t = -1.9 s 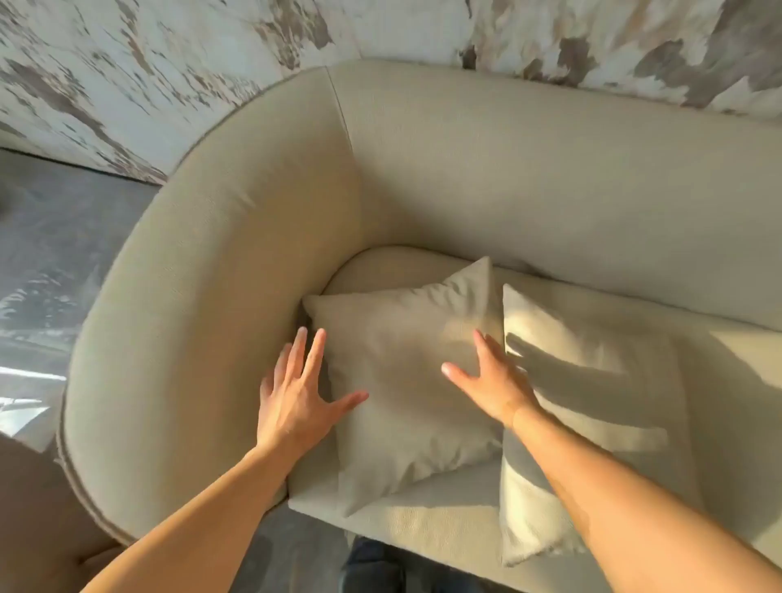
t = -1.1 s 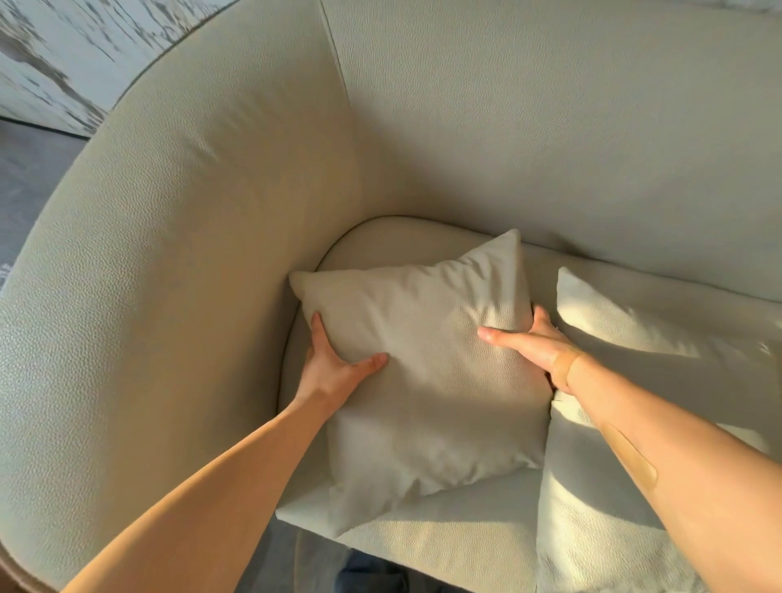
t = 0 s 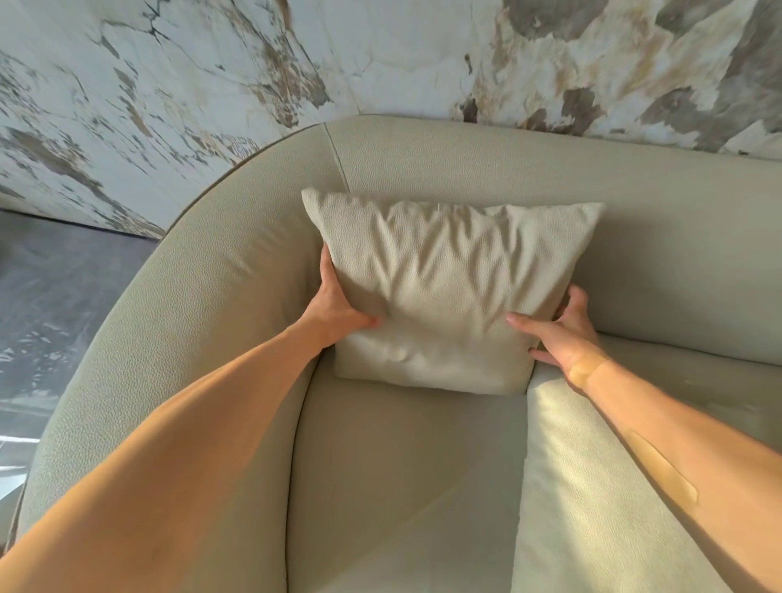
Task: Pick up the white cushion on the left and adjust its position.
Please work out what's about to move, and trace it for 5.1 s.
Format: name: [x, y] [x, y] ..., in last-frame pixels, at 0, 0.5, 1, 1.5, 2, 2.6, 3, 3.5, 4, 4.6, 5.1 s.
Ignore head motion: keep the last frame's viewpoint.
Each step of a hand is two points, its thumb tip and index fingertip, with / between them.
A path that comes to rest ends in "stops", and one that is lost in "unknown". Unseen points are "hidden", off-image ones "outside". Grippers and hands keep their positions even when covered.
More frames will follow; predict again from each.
white cushion: [623, 501] [623, 501] [623, 501] [623, 501] [623, 501] [651, 516] [684, 480] [768, 350] [734, 345] stops
left hand: [379, 325]/[325, 245] [382, 309]/[326, 246] [452, 347]/[404, 267] [643, 420]/[567, 325] [660, 470]/[577, 398] [622, 481]/[543, 407] [658, 469]/[574, 376] [748, 375]/[671, 275] [724, 377]/[657, 288] outside/[765, 285] unknown
right hand: [506, 314]/[551, 282] [496, 318]/[557, 279] [556, 364]/[606, 289] outside outside [748, 511]/[766, 471] outside outside outside outside unknown

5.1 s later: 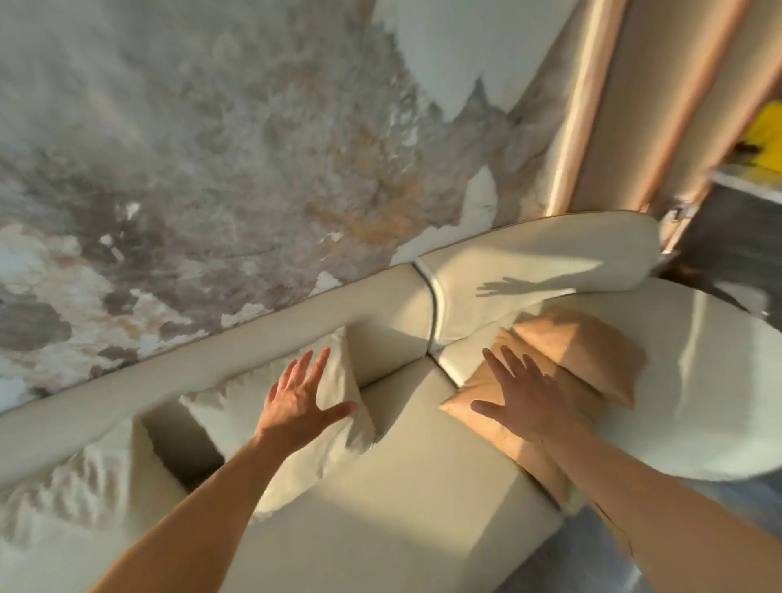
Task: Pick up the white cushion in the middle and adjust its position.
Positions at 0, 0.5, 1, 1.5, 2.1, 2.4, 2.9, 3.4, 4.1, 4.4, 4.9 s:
wrinkled brown cushion: [586, 348] [586, 348] [586, 348] [586, 348] [586, 348] [586, 348] [586, 348] [583, 358] [588, 298] [587, 283] [575, 291]
left hand: [355, 400]/[324, 344] [614, 375]/[565, 312] [685, 332]/[637, 286] [654, 280]/[612, 254] [625, 265]/[578, 250] [646, 276]/[594, 269] [603, 318]/[562, 319] [572, 331]/[535, 341] [601, 282]/[565, 265] [603, 275]/[569, 256] [598, 280]/[567, 262]
right hand: [471, 399]/[485, 346] [781, 413]/outside outside outside [703, 263]/[699, 241] [705, 261]/[692, 241] [642, 298]/[633, 288] [597, 320]/[591, 323] [638, 283]/[633, 278] [638, 279]/[639, 271] [632, 279]/[632, 273]

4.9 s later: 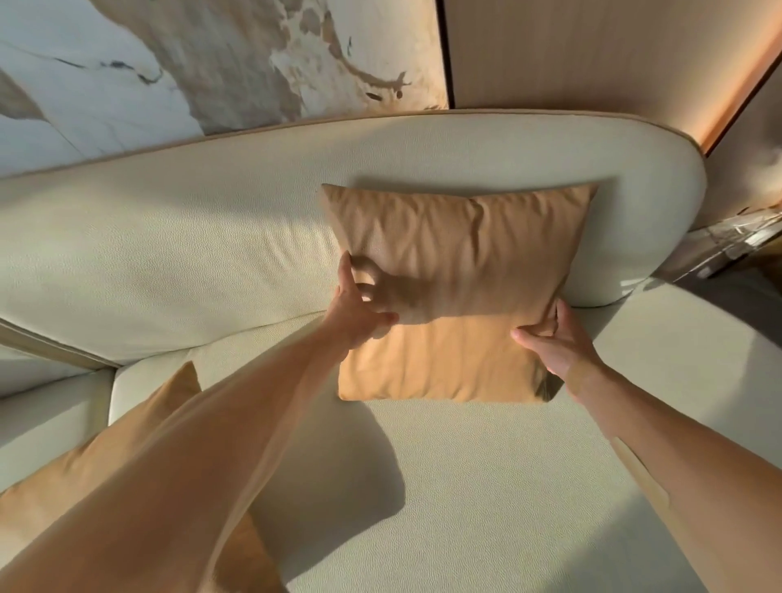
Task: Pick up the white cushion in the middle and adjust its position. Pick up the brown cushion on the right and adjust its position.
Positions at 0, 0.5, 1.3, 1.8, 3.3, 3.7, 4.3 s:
brown cushion: [128, 477] [128, 477] [128, 477] [80, 584] [149, 355] [154, 354] [163, 356]
left hand: [397, 319]/[343, 254] [350, 345]/[293, 276] outside outside outside outside outside
right hand: [511, 330]/[535, 306] [465, 331]/[513, 278] [100, 460]/[168, 379] [102, 507]/[162, 428] [93, 376]/[161, 320] [63, 361]/[140, 283] outside

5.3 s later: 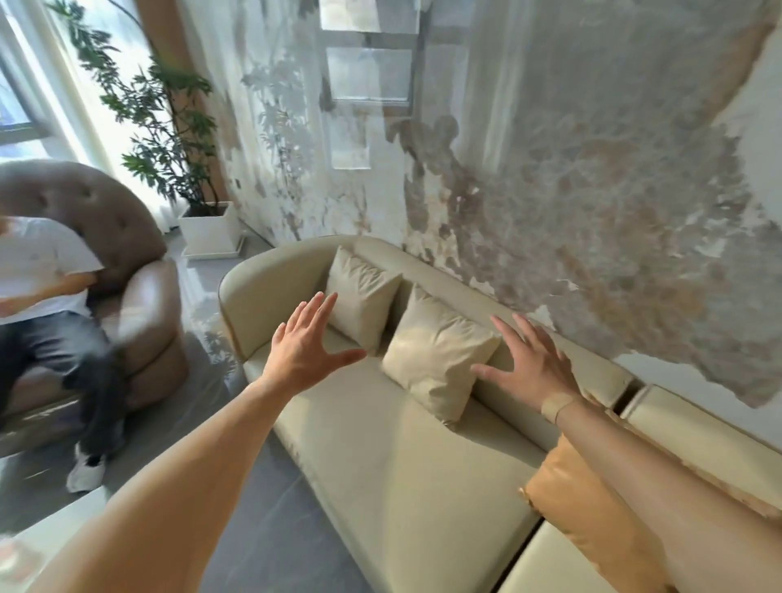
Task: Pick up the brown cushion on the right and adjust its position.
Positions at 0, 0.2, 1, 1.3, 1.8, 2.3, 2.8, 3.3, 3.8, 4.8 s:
wrinkled white cushion: [360, 297] [360, 297] [360, 297] [360, 297] [360, 297] [360, 297] [360, 297] [361, 298] [364, 293] [390, 316]
left hand: [365, 350]/[332, 290] [322, 324]/[299, 274] [292, 262]/[281, 237] [292, 239]/[286, 221] [293, 227]/[297, 212] [315, 231]/[320, 216] [340, 253]/[347, 244] [342, 249]/[345, 250] [343, 248]/[344, 249] [328, 310]/[326, 313]
right hand: [474, 363]/[494, 314] [396, 335]/[420, 294] [338, 267]/[364, 247] [346, 251]/[371, 237] [326, 240]/[352, 232] [349, 241]/[373, 235] [379, 268]/[395, 264] [395, 276]/[398, 277] [397, 275]/[397, 275] [377, 344]/[383, 349]

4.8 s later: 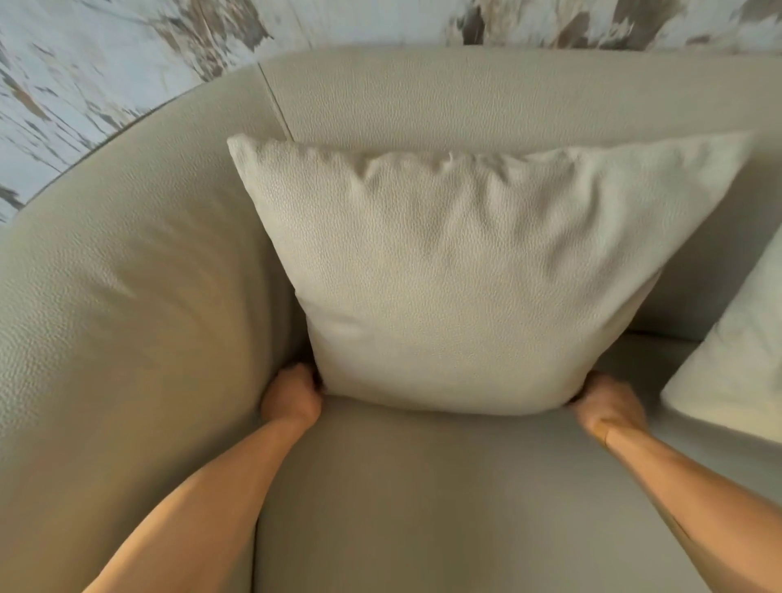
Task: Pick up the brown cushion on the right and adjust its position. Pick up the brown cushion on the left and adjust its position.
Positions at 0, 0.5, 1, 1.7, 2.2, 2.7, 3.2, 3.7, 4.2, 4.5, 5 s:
wrinkled white cushion: [458, 275] [457, 292] [453, 294] [451, 296] [436, 288] stops
white cushion: [745, 355] [745, 355] [745, 355] [745, 355] [745, 355] [745, 355] [745, 355] [769, 344] outside outside [781, 340]
left hand: [316, 379]/[312, 383] [315, 374]/[318, 350] [320, 263]/[308, 237] [316, 273]/[287, 239] [621, 387]/[479, 233] outside outside outside/[732, 299] outside outside outside/[723, 373]
right hand: [558, 395]/[571, 391] [548, 424]/[562, 379] [581, 342]/[589, 279] [621, 339]/[682, 274] outside unknown

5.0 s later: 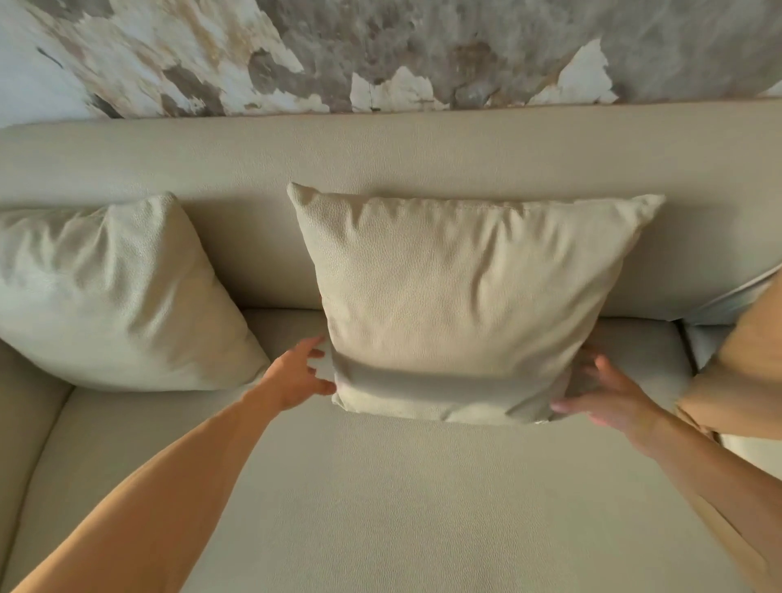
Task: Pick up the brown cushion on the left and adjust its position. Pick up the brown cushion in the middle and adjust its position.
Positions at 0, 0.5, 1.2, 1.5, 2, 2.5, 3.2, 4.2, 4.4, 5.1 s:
white cushion: [455, 306] [459, 279] [453, 308] [458, 307] [468, 294] [473, 292] [483, 311] [503, 309] [504, 313] [504, 336]
left hand: [337, 390]/[323, 336] [327, 399]/[330, 397] [302, 207]/[300, 199] [299, 197]/[296, 195] [306, 193]/[303, 191] [378, 309]/[343, 264] [387, 313]/[349, 273] [407, 311]/[368, 275] [406, 311]/[362, 271] [288, 341]/[228, 242]
right hand: [545, 410]/[563, 352] [555, 410]/[563, 418] [628, 214]/[643, 201] [643, 211]/[661, 202] [650, 205]/[668, 200] [567, 308]/[595, 276] [579, 312]/[609, 290] [595, 314]/[622, 297] [592, 313]/[624, 303] [613, 367]/[695, 268]

